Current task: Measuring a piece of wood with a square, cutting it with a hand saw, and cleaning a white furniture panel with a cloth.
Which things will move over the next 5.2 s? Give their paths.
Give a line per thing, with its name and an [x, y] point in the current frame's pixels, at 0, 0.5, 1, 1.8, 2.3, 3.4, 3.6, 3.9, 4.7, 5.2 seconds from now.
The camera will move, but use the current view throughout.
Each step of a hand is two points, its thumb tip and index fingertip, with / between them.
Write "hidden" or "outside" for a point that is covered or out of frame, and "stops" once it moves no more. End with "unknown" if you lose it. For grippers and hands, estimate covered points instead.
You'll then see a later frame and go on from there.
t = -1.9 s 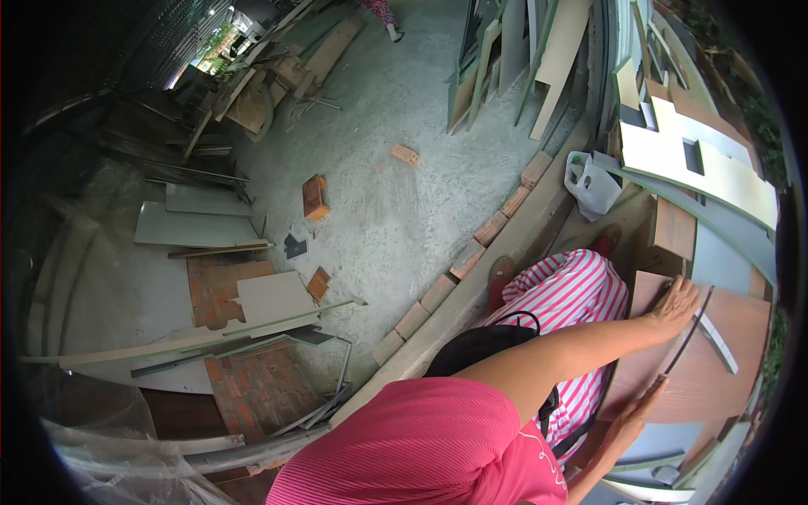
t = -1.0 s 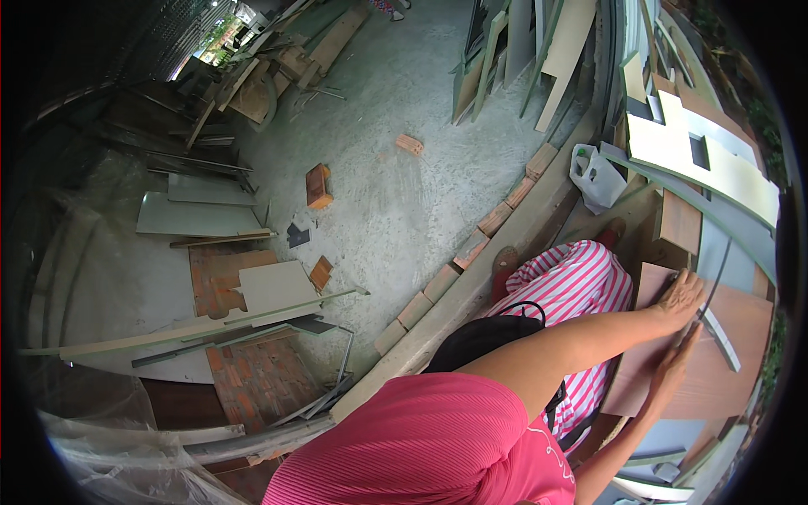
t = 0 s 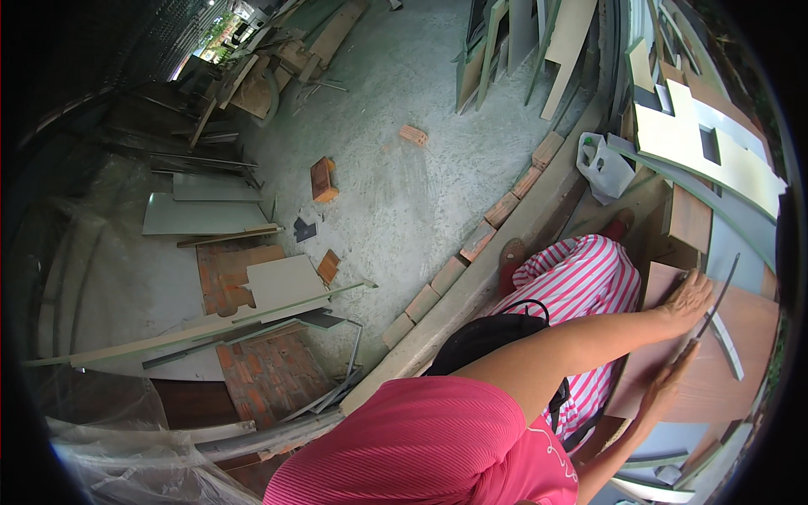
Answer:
thin-bladed hand saw: [715, 308] [724, 290] [699, 339] [720, 298] [679, 351] [724, 284] [710, 310] [687, 349] [684, 352] [705, 316]
right hand: [674, 364]/[699, 343] [687, 347]/[710, 323] [652, 396]/[678, 375] [685, 351]/[710, 327] [626, 408]/[661, 388] [693, 336]/[721, 311] [666, 370]/[695, 346] [639, 407]/[673, 384] [634, 406]/[668, 388] [661, 376]/[692, 352]

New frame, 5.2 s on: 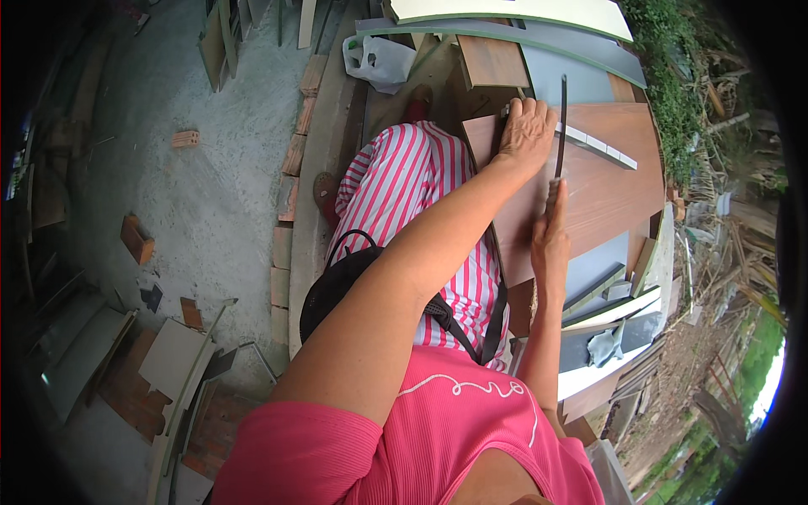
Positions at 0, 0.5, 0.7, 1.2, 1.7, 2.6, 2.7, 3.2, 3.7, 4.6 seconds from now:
thin-bladed hand saw: [561, 145] [566, 110] [563, 115] [562, 132] [556, 179] [556, 185] [557, 166] [561, 129] [565, 105] [563, 108]
right hand: [544, 221]/[565, 184] [554, 174]/[575, 137] [550, 181]/[568, 144] [550, 199]/[570, 165] [536, 257]/[559, 222] [537, 265]/[559, 228] [540, 241]/[562, 204] [549, 199]/[569, 163] [555, 173]/[573, 136] [549, 173]/[572, 137]

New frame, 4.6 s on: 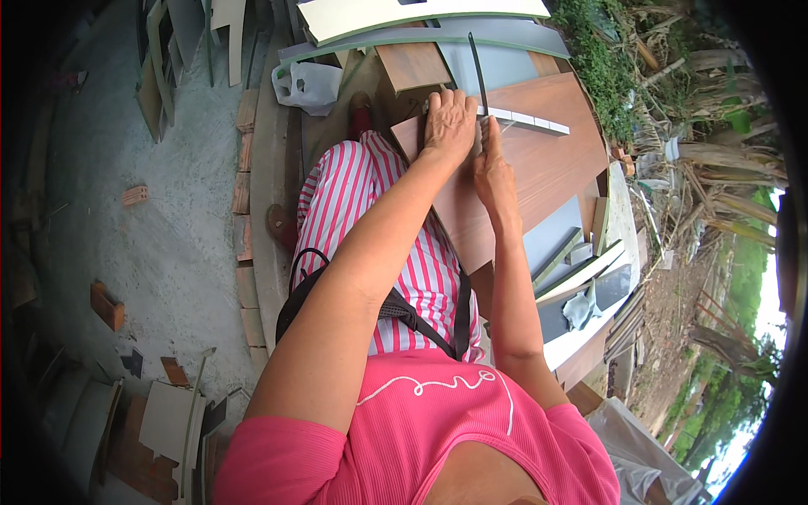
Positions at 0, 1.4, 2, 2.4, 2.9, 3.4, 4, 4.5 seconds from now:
thin-bladed hand saw: [484, 93] [483, 93] [477, 103] [484, 106] [477, 100] [542, 135] [484, 154] [496, 157]
white wood strip with marks: [500, 114] [500, 115] [491, 122] [503, 124] [500, 122] [495, 123] [500, 127] [513, 129]
left hand: [467, 117]/[467, 106] [464, 116]/[465, 108] [451, 107]/[446, 87] unknown
right hand: [482, 157]/[497, 118] [480, 162]/[498, 124] [476, 172]/[491, 131] [478, 171]/[492, 131] [476, 165]/[490, 128] [529, 210]/[556, 176] [479, 236]/[496, 202] [490, 236]/[505, 200]

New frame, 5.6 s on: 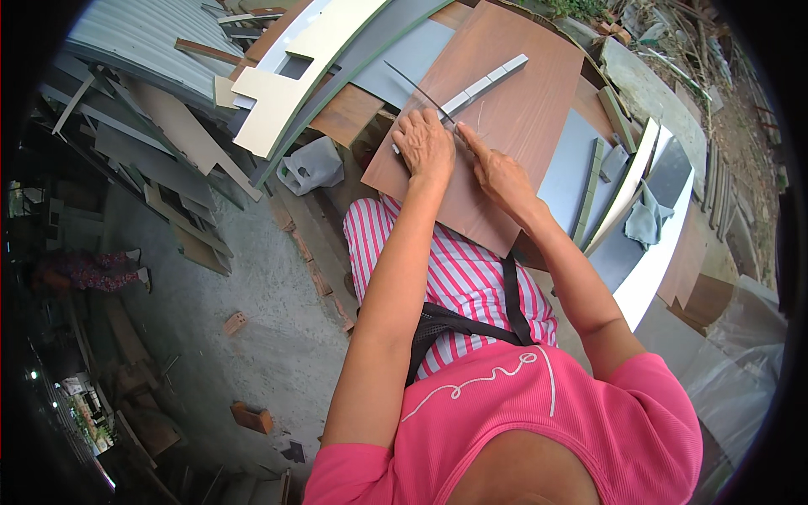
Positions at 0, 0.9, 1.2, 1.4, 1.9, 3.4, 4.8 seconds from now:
thin-bladed hand saw: [433, 104] [462, 135] [473, 150] [433, 104] [476, 152] [435, 96] [472, 147]
left hand: [441, 128]/[428, 118] [441, 128]/[427, 118] [436, 128]/[425, 119] [440, 129]/[427, 119] [436, 129]/[426, 119] [451, 135]/[443, 126] [436, 125]/[427, 118]
right hand: [480, 163]/[466, 126] [510, 203]/[501, 165] [518, 218]/[509, 178] [480, 165]/[468, 126] [519, 220]/[510, 180] [480, 162]/[470, 120] [515, 214]/[506, 171]

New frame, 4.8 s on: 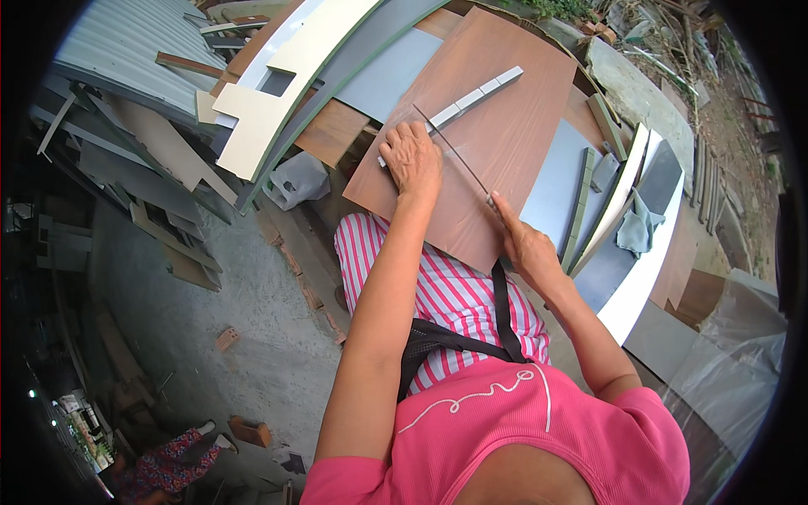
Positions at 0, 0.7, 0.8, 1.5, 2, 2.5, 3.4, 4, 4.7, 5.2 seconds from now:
thin-bladed hand saw: [465, 164] [473, 173] [451, 147] [460, 163] [458, 154] [418, 111] [431, 124] [413, 105] [431, 125] [468, 172]
right hand: [508, 231]/[499, 189] [512, 240]/[503, 198] [499, 216]/[486, 174] [504, 232]/[493, 186] [503, 225]/[492, 183] [467, 174]/[452, 132] [480, 191]/[467, 149] [464, 168]/[450, 127] [483, 194]/[469, 151] [512, 239]/[504, 199]

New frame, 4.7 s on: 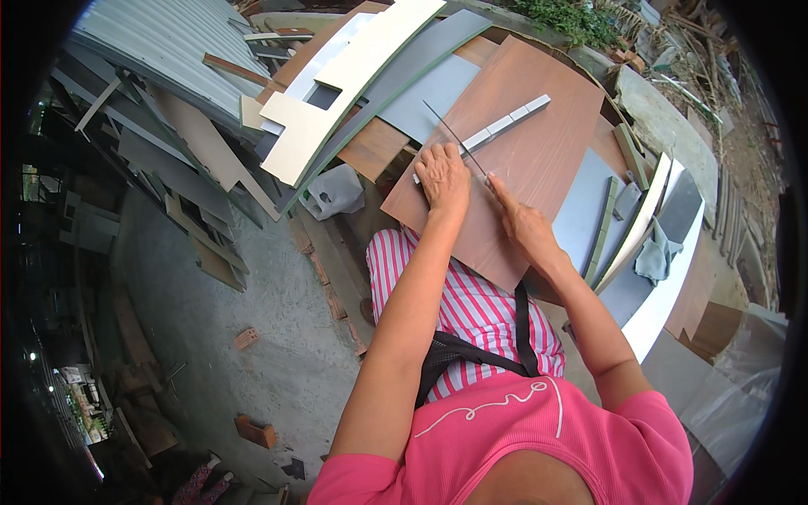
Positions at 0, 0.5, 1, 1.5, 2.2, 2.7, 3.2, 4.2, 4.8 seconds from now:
thin-bladed hand saw: [465, 149] [497, 195] [447, 131] [483, 172] [495, 191] [464, 139] [457, 138] [566, 171] [595, 202]
white wood strip with marks: [484, 135] [483, 136] [482, 136] [482, 135] [482, 135] [499, 153] [490, 143] [490, 138] [497, 155]
left hand: [456, 161]/[451, 153] [457, 166]/[449, 155] [459, 165]/[450, 154] [458, 163]/[449, 153] [457, 162]/[449, 154] [467, 171]/[459, 163] [465, 168]/[456, 159] [460, 163]/[452, 150] [468, 188]/[475, 167]
right hand: [510, 217]/[499, 175] [535, 261]/[529, 222] [495, 199]/[484, 158] [527, 242]/[515, 198] [535, 261]/[527, 217] [498, 209]/[489, 165] [501, 205]/[490, 163] [574, 242]/[588, 207] [585, 287]/[600, 242]

